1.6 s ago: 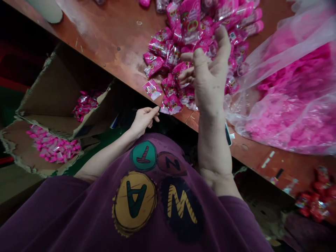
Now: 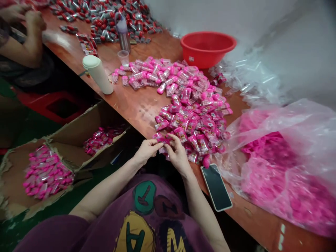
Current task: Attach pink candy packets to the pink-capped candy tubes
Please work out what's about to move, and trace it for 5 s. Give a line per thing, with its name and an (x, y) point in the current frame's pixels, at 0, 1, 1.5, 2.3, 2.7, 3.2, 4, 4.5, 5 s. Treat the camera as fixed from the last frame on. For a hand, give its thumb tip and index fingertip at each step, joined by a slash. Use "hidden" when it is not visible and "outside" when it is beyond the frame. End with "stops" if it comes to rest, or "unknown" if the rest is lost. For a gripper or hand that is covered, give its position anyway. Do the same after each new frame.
pink printed packet sleeve: (163, 143) (139, 129) (144, 125) (120, 134) (140, 144) (151, 150) stops
pink-capped candy tube: hidden hidden (162, 88) (149, 100) (157, 146) (165, 152) (162, 160) stops
left hand: (167, 142)/(161, 149) (141, 130)/(140, 137) (148, 127)/(146, 135) (128, 132)/(121, 140) (145, 142)/(141, 147) (153, 150)/(150, 153) (152, 145)/(149, 152) (153, 146)/(150, 154) (154, 148)/(152, 155)
right hand: (165, 144)/(165, 135) (173, 78)/(181, 78) (161, 92)/(160, 85) (149, 95)/(151, 94) (150, 145)/(157, 139) (157, 150)/(164, 144) (163, 158)/(160, 154) (161, 159)/(161, 153) (160, 159)/(162, 152)

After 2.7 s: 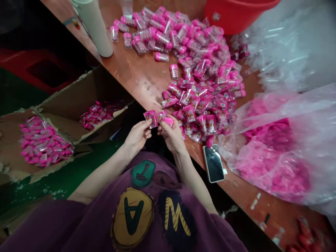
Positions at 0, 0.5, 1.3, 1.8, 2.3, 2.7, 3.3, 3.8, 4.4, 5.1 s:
pink printed packet sleeve: (151, 118) (164, 122) (161, 124) (162, 125) (163, 126) (163, 128) (162, 125) (162, 126) (165, 129) (166, 135)
pink-capped candy tube: (166, 122) (175, 129) (171, 138) (170, 138) (167, 138) (167, 137) (167, 137) (167, 138) stops
left hand: (155, 117)/(149, 123) (164, 127)/(159, 130) (161, 121)/(157, 129) (162, 123)/(158, 131) (163, 124)/(160, 132) (171, 132)/(165, 138) (169, 132)/(166, 136) (171, 128)/(165, 137) (172, 135)/(166, 143) (174, 139)/(169, 146)
right hand: (160, 121)/(166, 115) (168, 127)/(174, 121) (173, 135)/(169, 131) (171, 136)/(170, 130) (169, 136)/(170, 130) (167, 138)/(170, 129) (169, 141)/(171, 134) stops

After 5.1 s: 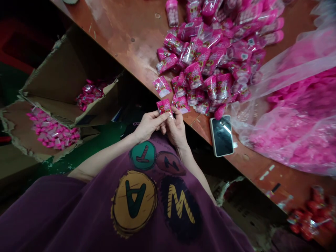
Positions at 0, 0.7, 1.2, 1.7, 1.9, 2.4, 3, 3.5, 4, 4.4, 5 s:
pink-capped candy tube: (166, 113) (167, 111) (168, 105) hidden hidden hidden hidden hidden hidden hidden hidden
pink printed packet sleeve: (162, 86) (162, 86) (162, 86) (162, 86) (162, 86) (162, 86) (162, 86) (155, 92) (170, 99) (171, 104) (169, 101)
pink-capped candy tube: hidden hidden outside outside outside outside (204, 99) (177, 112) (188, 104) (186, 108) (185, 104)
left hand: (173, 112)/(168, 120) (175, 114)/(169, 119) (174, 109)/(169, 117) (165, 91)/(165, 100) (165, 88)/(165, 97) (155, 93)/(157, 98) (176, 102)/(169, 113) (161, 95)/(157, 103) (174, 102)/(166, 109) (178, 104)/(167, 113) (169, 99)/(163, 107)

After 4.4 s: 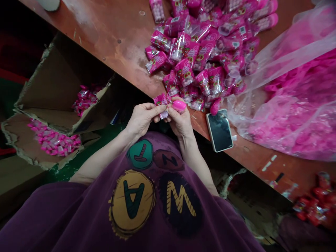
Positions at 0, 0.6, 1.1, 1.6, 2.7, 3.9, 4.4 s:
pink printed packet sleeve: (162, 104) (160, 102) (158, 98) (158, 101) (159, 103) (154, 98) (153, 100)
pink-capped candy tube: (178, 107) (177, 103) (170, 111) (170, 110) (167, 111) (162, 111) (161, 111)
left hand: (169, 104)/(160, 113) (161, 100)/(156, 108) (158, 94)/(156, 106) (161, 98)/(157, 108) (167, 106)/(164, 114) (162, 102)/(161, 111) (159, 104)/(160, 111)
right hand: (168, 107)/(171, 99) (174, 101)/(175, 99) (172, 106)/(170, 105) (172, 105)/(170, 107) (161, 114)/(165, 101) (162, 115)/(165, 106) (163, 116)/(165, 106)

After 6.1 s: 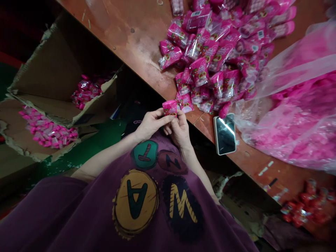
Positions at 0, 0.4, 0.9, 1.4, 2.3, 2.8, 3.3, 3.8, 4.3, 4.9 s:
pink printed packet sleeve: (170, 109) (166, 107) (176, 72) hidden hidden hidden hidden hidden hidden hidden
pink-capped candy tube: (170, 111) (167, 109) (176, 73) hidden hidden hidden hidden hidden hidden hidden
pink-capped candy tube: (177, 7) (177, 7) (177, 7) (177, 7) (177, 7) (177, 7) (177, 7) outside (161, 9) (178, 98)
pink printed packet sleeve: (185, 103) (185, 103) (185, 103) (185, 103) (185, 107) (187, 106) (180, 85) (143, 67) (137, 68) (163, 86)
left hand: (177, 116)/(175, 116) (173, 112)/(171, 119) (177, 92)/(177, 96) (174, 103)/(171, 109) (180, 100)/(174, 112) (194, 105)/(181, 120) (184, 85)/(175, 98) (146, 59)/(142, 77) (136, 57)/(134, 72) (163, 75)/(159, 91)
right hand: (172, 117)/(173, 111) (170, 115)/(172, 112) (184, 80)/(183, 75) unknown

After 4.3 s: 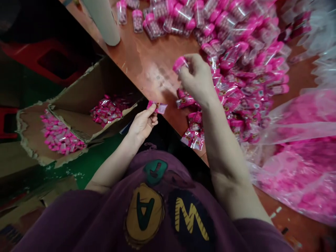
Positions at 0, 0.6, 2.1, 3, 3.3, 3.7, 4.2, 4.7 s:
pink-capped candy tube: (181, 67) (189, 135) (189, 140) (189, 144) (186, 143) (183, 138) (180, 135) hidden
pink printed packet sleeve: (157, 108) (178, 127) (182, 131) (185, 133) (185, 137) (184, 138) (181, 135) hidden
left hand: (159, 102)/(154, 110) (179, 120)/(173, 129) (193, 137)/(184, 144) (195, 140)/(185, 146) (192, 138)/(180, 146) (191, 145)/(185, 144) (190, 143)/(182, 144) (187, 139)/(179, 145)
right hand: (181, 66)/(180, 63) (196, 135)/(195, 127) (187, 145)/(193, 134) (186, 147)/(190, 138) (186, 148)/(189, 136) (182, 145)/(182, 138) (179, 143)/(179, 141) (227, 128)/(227, 119)

